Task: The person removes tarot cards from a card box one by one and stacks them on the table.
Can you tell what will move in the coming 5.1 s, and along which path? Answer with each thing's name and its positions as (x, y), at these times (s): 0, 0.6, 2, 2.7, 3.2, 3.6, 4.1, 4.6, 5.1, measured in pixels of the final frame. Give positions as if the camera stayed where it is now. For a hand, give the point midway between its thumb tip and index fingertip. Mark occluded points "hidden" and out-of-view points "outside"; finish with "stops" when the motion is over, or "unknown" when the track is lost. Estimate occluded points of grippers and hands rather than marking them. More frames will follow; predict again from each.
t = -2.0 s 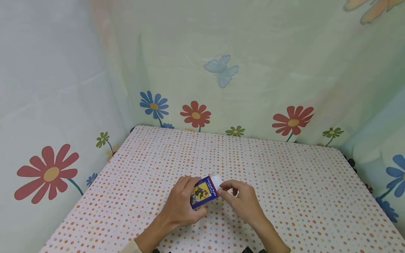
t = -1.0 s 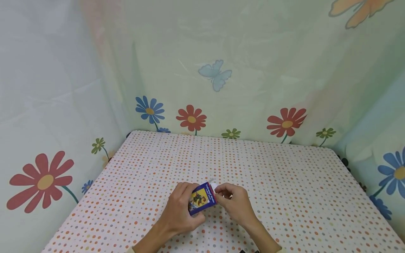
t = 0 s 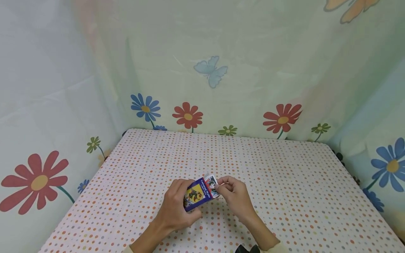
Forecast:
dark tarot card with orange devil figure: (211, 186) (212, 186) (217, 180) (222, 177) (224, 179) stops
right hand: (225, 185) (228, 186) (238, 172) (237, 164) (238, 166) (238, 165) (236, 164) (237, 166) (236, 168)

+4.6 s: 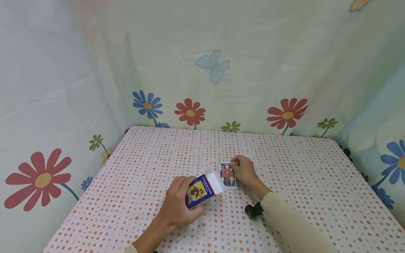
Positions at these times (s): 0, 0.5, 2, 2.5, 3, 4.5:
right hand: (240, 163) (240, 165) (240, 166) (240, 166) (240, 163) (229, 172)

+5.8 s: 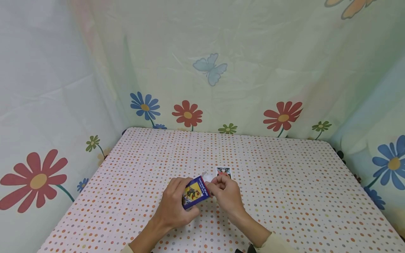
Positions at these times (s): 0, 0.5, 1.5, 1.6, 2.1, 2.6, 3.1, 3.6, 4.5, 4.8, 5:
white tarot card with red heart: hidden hidden hidden hidden (207, 183) (208, 184) (208, 183) (210, 184) (218, 178) (220, 177) (221, 177)
right hand: (218, 185) (218, 187) (217, 192) (217, 192) (219, 192) (220, 187) (225, 182) (229, 182) (236, 173) (238, 171) (239, 169)

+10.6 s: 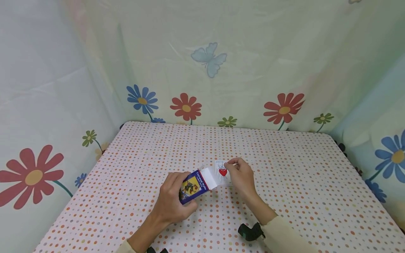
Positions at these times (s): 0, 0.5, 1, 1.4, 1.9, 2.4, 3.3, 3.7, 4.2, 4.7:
right hand: (236, 164) (234, 168) (228, 175) (220, 178) (216, 183) (217, 187) (219, 181) (221, 177) (225, 177) (231, 172)

